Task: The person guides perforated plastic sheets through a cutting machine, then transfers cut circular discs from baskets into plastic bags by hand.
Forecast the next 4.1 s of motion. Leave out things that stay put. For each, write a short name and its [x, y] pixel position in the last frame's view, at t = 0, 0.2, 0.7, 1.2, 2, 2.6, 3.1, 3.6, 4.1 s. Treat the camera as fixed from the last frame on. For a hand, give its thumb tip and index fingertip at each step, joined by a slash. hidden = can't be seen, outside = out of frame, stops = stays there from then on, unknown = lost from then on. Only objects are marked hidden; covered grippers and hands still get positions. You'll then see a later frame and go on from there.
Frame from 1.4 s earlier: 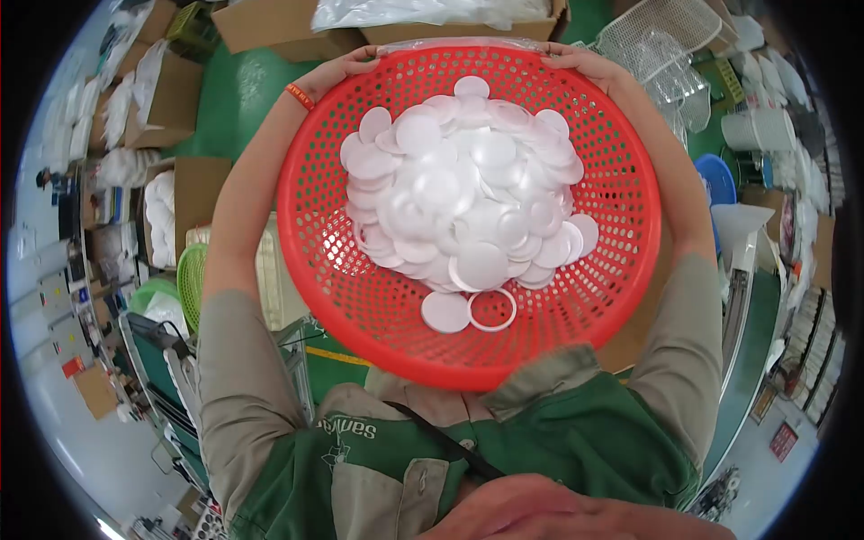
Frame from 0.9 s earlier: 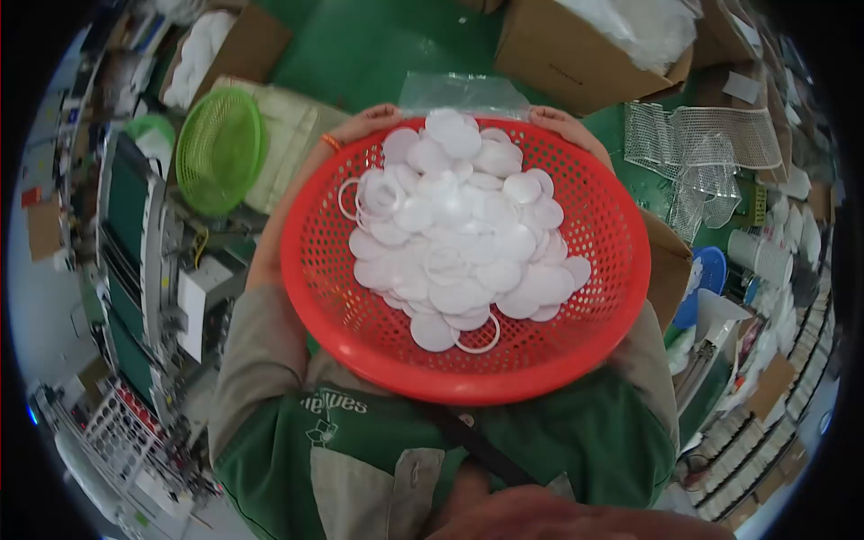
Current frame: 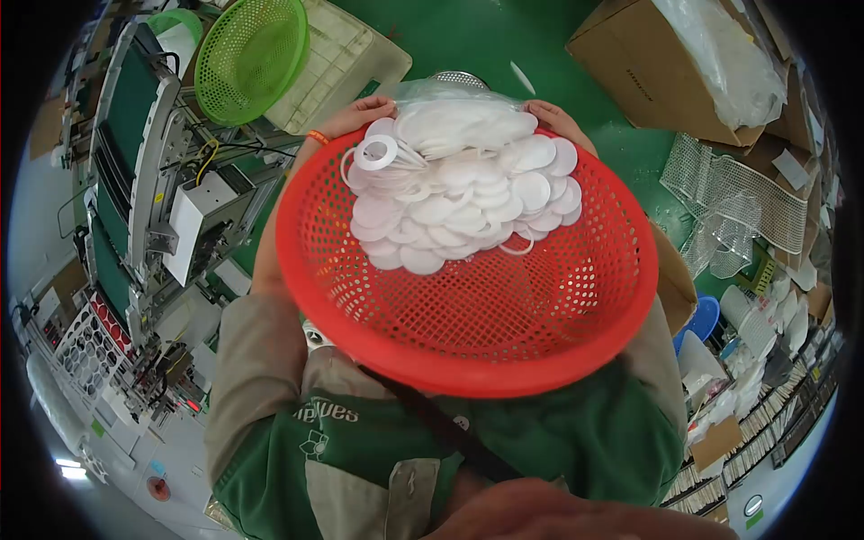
red perforated plastic basket: [467, 263] [485, 261] [499, 264] [494, 268] [500, 273] [507, 278] [492, 278] stops
clear plastic bag: [456, 100] [478, 104] [483, 119] [485, 130] [478, 136] [477, 141] [477, 141] [474, 151] [483, 156]
pile of white plastic discs: [459, 186] [482, 176] [495, 201] [487, 212] [480, 196] [493, 196] [486, 187] [480, 171] [481, 152]
left hand: [392, 105]/[397, 108] [410, 109]/[413, 110] [430, 143]/[434, 140] [433, 167]/[435, 166] [426, 145]/[431, 146] [434, 155]/[442, 156] [427, 171]/[435, 171] stops
right hand: [535, 114]/[527, 114] [551, 107]/[544, 106] [553, 141]/[544, 137] [556, 148]/[544, 150] [545, 154]/[532, 155] [549, 164]/[539, 165] [544, 157]/[531, 152] [539, 161]/[529, 159] [542, 167]/[535, 157]

